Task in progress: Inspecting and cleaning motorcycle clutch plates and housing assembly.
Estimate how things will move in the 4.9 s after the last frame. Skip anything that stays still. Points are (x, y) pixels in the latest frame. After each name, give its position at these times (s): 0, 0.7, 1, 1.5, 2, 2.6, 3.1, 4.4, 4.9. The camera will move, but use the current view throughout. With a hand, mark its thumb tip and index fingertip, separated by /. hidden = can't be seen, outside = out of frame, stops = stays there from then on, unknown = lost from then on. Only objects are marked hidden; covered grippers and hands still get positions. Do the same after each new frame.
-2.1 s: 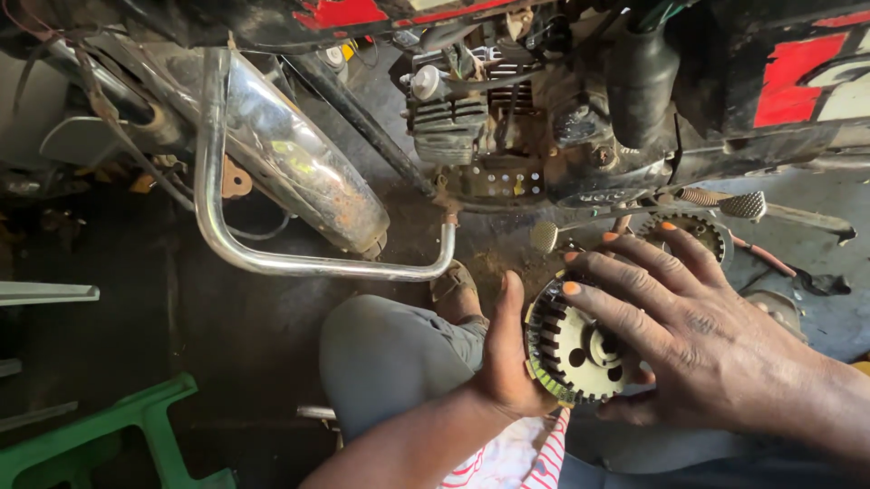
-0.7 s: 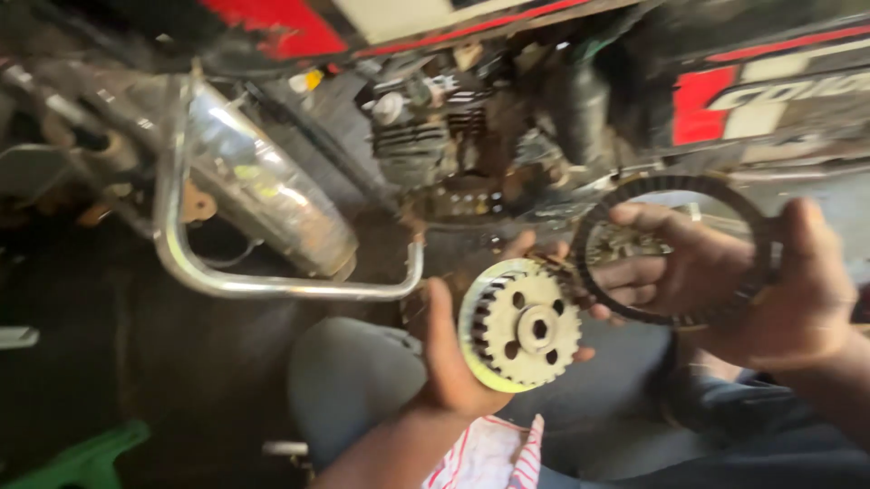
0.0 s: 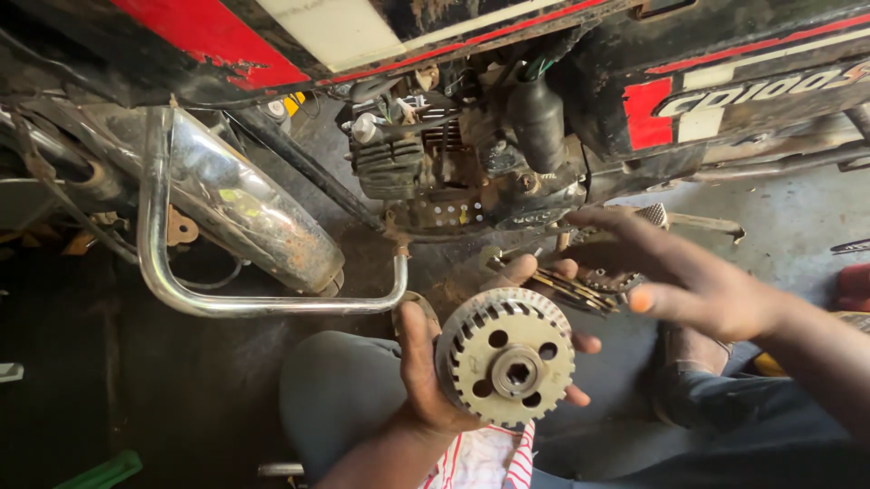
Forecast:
toothed metal clutch hub: (507, 360) (496, 336) (468, 313) (465, 291) (480, 304) (520, 327) (498, 291) (511, 340) (549, 382)
stack of clutch plates: (560, 288) (543, 270) (501, 244) (501, 218) (513, 232) hidden hidden (527, 260) (552, 321)
white cloth with red stripes: (483, 460) (483, 460) (483, 460) (453, 484) (570, 408) (604, 412) (597, 373) (593, 322) (641, 268)
left hand: (397, 297)/(528, 257) (392, 293)/(494, 241) (367, 289)/(458, 226) (363, 271)/(448, 206) (386, 290)/(466, 210) (441, 269)/(490, 247) (466, 313)/(489, 266) (483, 380)/(516, 321) (534, 426)/(554, 397)
right hand: (643, 292)/(583, 211) (605, 297)/(600, 243) (571, 380)/(568, 346) (510, 468)/(509, 461) (551, 327)/(521, 308) (584, 352)/(553, 350) (561, 351)/(539, 324) (596, 330)/(603, 303) (607, 352)/(581, 329)

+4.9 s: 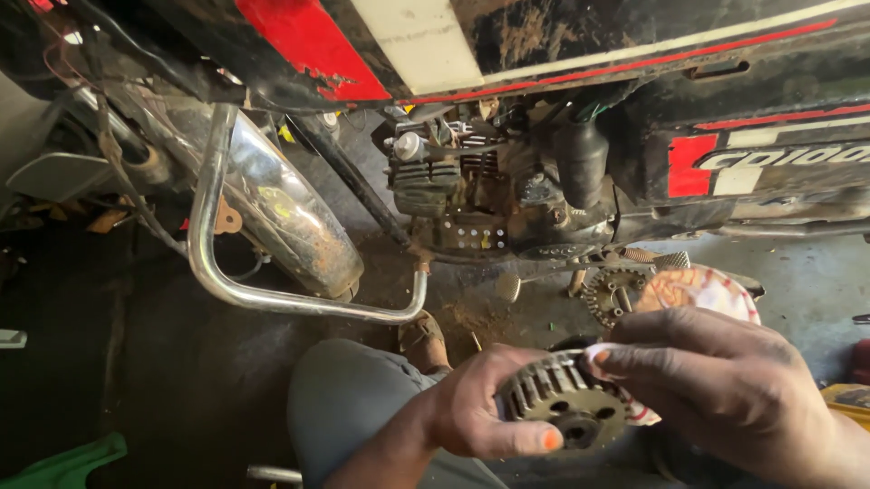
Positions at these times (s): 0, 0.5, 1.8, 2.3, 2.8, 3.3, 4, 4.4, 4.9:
toothed metal clutch hub: (567, 403) (574, 436) (534, 335) (569, 383) (525, 333) (503, 302) (505, 294) (516, 290) (506, 287)
white cloth with red stripes: (687, 302) (632, 306) (625, 360) (675, 285) (669, 297) (593, 374) (573, 322) (619, 351) (566, 329)
left hand: (549, 444)/(568, 419) (553, 461)/(558, 442) (506, 379)/(525, 319) (547, 389)/(581, 351) (489, 332)/(519, 293) (460, 305)/(482, 271) (460, 291)/(489, 267) (476, 295)/(511, 279) (463, 293)/(489, 265)
right hand: (629, 382)/(608, 355) (636, 433)/(560, 388) (618, 347)/(619, 317) (621, 365)/(571, 329) (617, 343)/(587, 297) (589, 353)/(584, 309) (574, 354)/(565, 308) (532, 398)/(516, 348) (567, 362)/(554, 317)

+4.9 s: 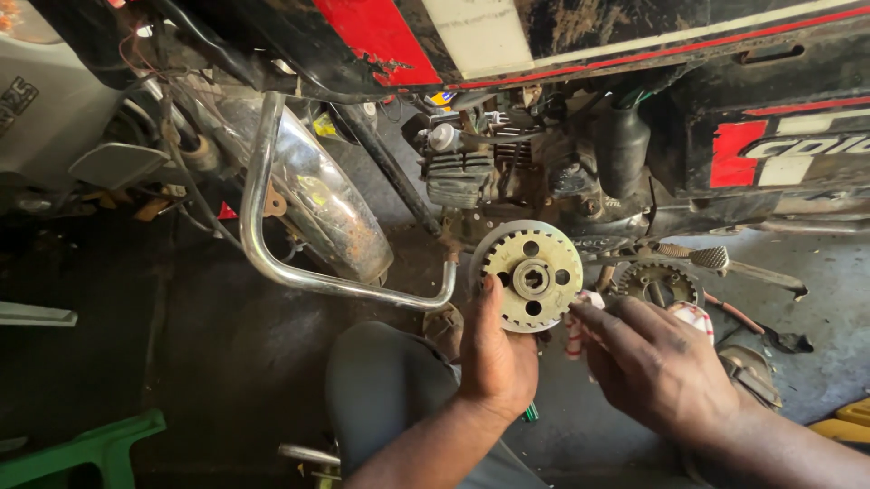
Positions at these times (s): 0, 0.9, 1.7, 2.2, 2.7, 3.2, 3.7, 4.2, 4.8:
toothed metal clutch hub: (527, 277) (531, 276) (502, 269) (527, 280) (536, 288) (542, 286) (544, 286) (553, 297) (601, 381)
white cloth with red stripes: (587, 319) (631, 321) (615, 371) (613, 343) (613, 326) (607, 386) (626, 362) (634, 360) (752, 304)
left hand: (485, 281)/(511, 256) (481, 284)/(513, 253) (446, 281)/(479, 247) (477, 290)/(506, 257) (495, 300)/(513, 267) (504, 302)/(526, 268) (505, 296)/(528, 270) (522, 311)/(544, 288) (600, 394)/(617, 363)
right hand: (588, 353)/(575, 307) (626, 323)/(625, 279) (652, 315)/(614, 314) (597, 345)/(594, 310) (604, 308)/(617, 291) (590, 322)/(596, 320) (601, 325)/(602, 312) (610, 323)/(617, 316) (629, 357)/(623, 326)

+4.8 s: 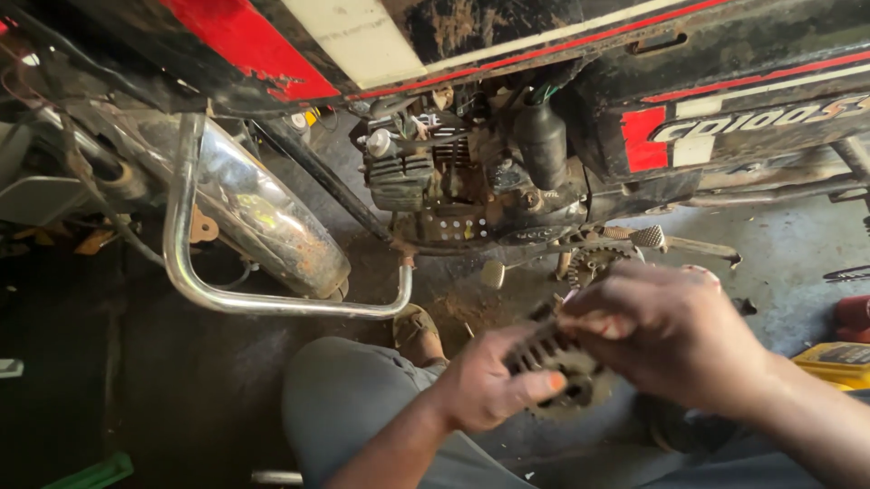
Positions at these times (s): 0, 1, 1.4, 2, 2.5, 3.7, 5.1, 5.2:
toothed metal clutch hub: (560, 369) (532, 364) (538, 363) (539, 374) (550, 382) (527, 365) (537, 361) (526, 370)
stack of clutch plates: hidden (531, 282) (528, 289) (528, 303) (534, 307) (502, 291) stops
white cloth with red stripes: (693, 278) (666, 362) (676, 337) (674, 364) (655, 351) (650, 368) (626, 360) (576, 396)
left hand: (558, 383)/(576, 350) (492, 375)/(534, 338) (515, 394)/(534, 364) (534, 411)/(551, 365) (548, 421)/(563, 365) (530, 403)/(543, 343) (545, 400)/(549, 337) (544, 406)/(550, 332)
right hand: (585, 343)/(577, 313) (636, 334)/(628, 326) (695, 306)/(698, 280) (650, 313)/(634, 296) (621, 363)/(617, 335) (603, 411)/(581, 326) (660, 386)/(656, 366) (619, 385)/(613, 365)

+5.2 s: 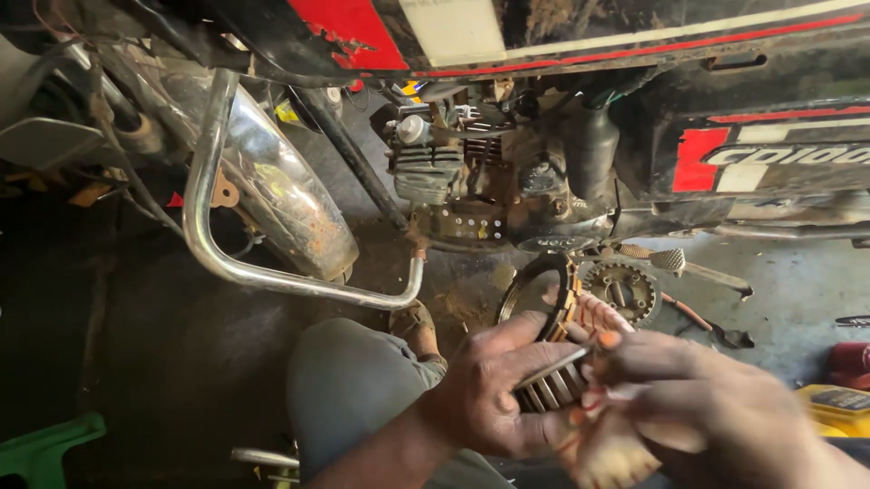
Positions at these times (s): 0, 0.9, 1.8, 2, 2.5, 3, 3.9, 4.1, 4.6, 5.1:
toothed metal clutch hub: (557, 382) (553, 345) (536, 334) (537, 333) (533, 324) (533, 328) (523, 323) (517, 325) (525, 329) (526, 329)
stack of clutch plates: (541, 299) (549, 272) (540, 260) (534, 257) (503, 266) (492, 283) (483, 283) (484, 281) (491, 285) (496, 279)
white cloth with red stripes: (612, 414) (673, 400) (681, 415) (681, 414) (712, 333) (702, 330) (647, 314) (610, 402) (591, 401) (598, 454)
left hand: (574, 421)/(584, 346) (526, 365)/(554, 332) (506, 330)/(534, 307) (513, 332)/(540, 310) (530, 331)/(545, 302) (553, 345)/(553, 317) (540, 333)/(541, 305) (529, 327)/(532, 305) (535, 332)/(541, 309) (529, 328)/(540, 308)
right hand: (659, 408)/(655, 388) (687, 341)/(658, 313) (650, 348)/(641, 331) (653, 363)/(662, 346) (621, 395)/(583, 357) (629, 406)/(576, 347) (604, 392)/(577, 359) (600, 385)/(602, 358) (579, 355)/(585, 339) (589, 415)/(580, 407)

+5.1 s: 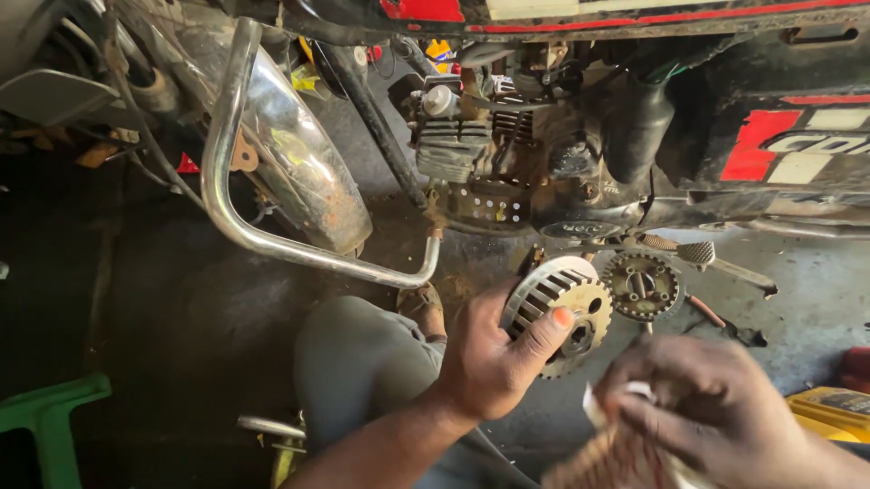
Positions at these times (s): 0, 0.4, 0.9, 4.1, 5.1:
toothed metal clutch hub: (560, 316) (570, 325) (556, 318) (587, 366) (555, 308)
stack of clutch plates: (531, 262) (547, 272) hidden (631, 282) hidden
white cloth with red stripes: (625, 451) (623, 419) (646, 425) (741, 441) (694, 409)
left hand: (565, 315)/(575, 296) (582, 331)/(586, 309) (550, 316)/(571, 301) (539, 364)/(588, 333) (522, 296)/(548, 278)
right hand: (618, 410)/(609, 401) (612, 367)/(613, 346) (629, 398)/(650, 383) (846, 444)/outside (691, 350)/(684, 316)

